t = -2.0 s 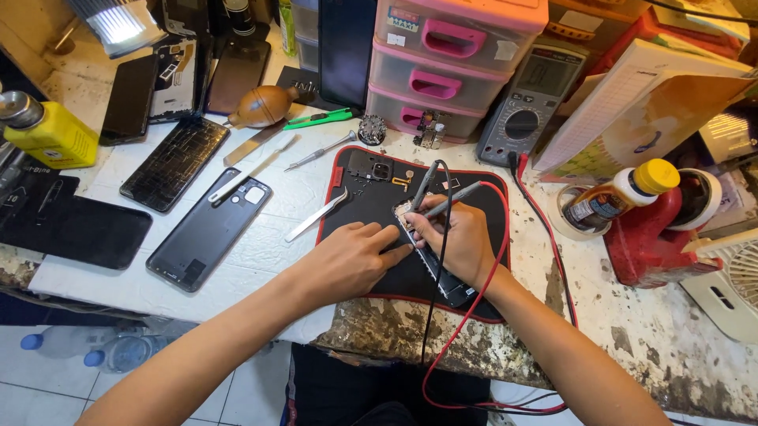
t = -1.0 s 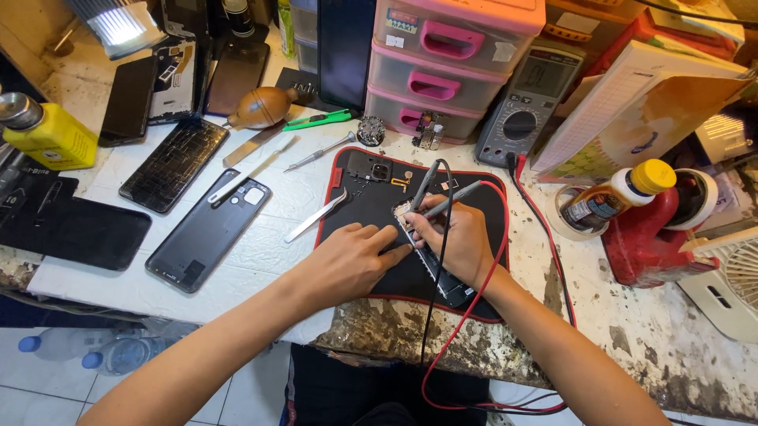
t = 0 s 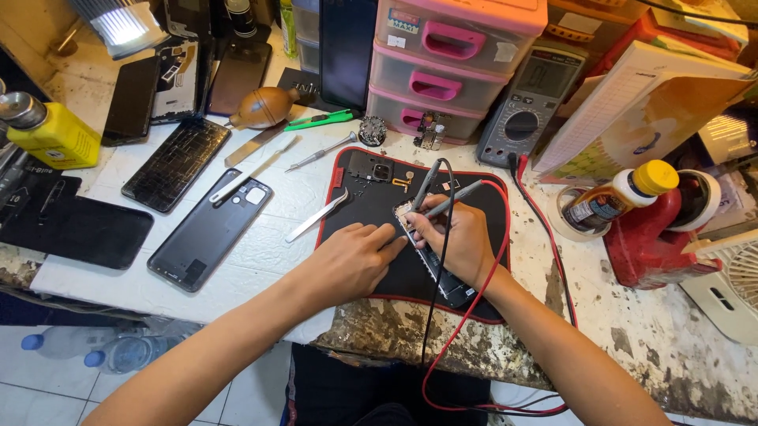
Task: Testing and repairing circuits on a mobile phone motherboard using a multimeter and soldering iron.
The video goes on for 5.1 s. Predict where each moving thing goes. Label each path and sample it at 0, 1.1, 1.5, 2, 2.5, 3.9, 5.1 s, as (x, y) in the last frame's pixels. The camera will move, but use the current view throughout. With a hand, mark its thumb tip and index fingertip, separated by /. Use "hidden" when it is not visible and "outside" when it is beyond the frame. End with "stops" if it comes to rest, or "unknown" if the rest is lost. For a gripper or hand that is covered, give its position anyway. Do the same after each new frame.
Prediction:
left hand: (388, 264)/(399, 246) (391, 255)/(396, 240) (388, 250)/(397, 237) (402, 225)/(419, 184) (404, 221)/(419, 180) (403, 222)/(419, 179) (369, 211)/(376, 208)

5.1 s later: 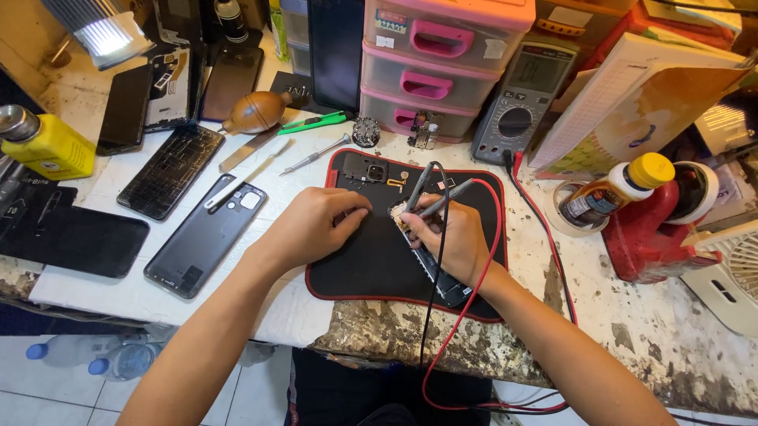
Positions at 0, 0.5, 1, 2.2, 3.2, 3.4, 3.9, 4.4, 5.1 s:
left hand: (362, 212)/(370, 209) (372, 239)/(377, 239) (388, 255)/(392, 248) (389, 256)/(390, 247) (387, 250)/(390, 239) (388, 226)/(396, 215) (396, 220)/(411, 198) stops

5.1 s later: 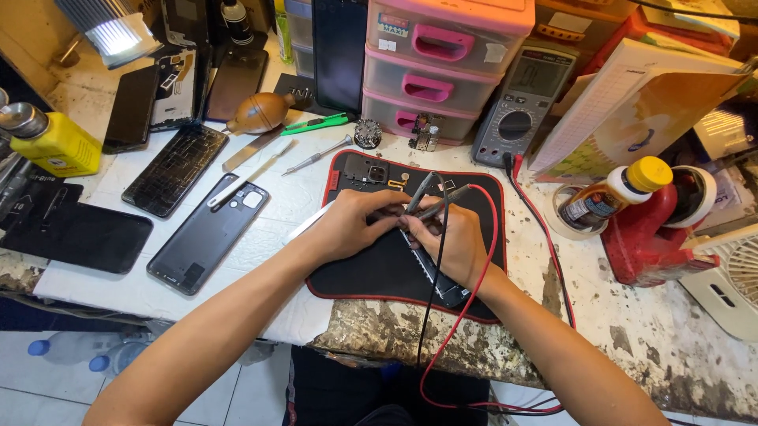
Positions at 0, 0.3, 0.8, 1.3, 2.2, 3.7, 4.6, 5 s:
curved silver tweezers: (311, 220) (311, 220) (317, 213) (322, 206) (312, 213) stops
left hand: (396, 220)/(410, 198) (394, 220)/(409, 200) (362, 201)/(373, 191) (390, 222)/(404, 211) (391, 221)/(403, 211) (385, 252)/(392, 239) stops

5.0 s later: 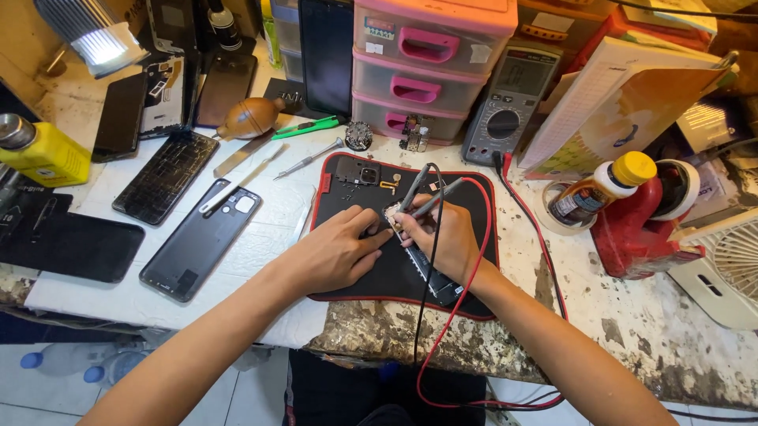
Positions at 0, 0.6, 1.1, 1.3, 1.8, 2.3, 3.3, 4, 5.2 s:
left hand: (380, 253)/(388, 238) (381, 253)/(389, 238) (380, 251)/(388, 238) (379, 252)/(387, 237) (372, 236)/(387, 198) (373, 240)/(391, 201) (366, 249)/(382, 238) stops

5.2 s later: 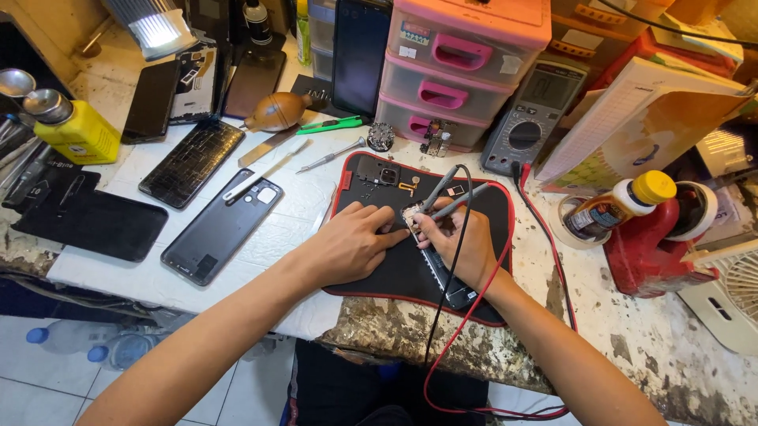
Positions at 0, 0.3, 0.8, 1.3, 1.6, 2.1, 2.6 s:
left hand: (384, 248)/(401, 236) (385, 252)/(404, 243) (386, 255)/(405, 244) (386, 255)/(404, 242) (385, 255)/(404, 242) (386, 255)/(404, 246) (387, 260)/(410, 250)

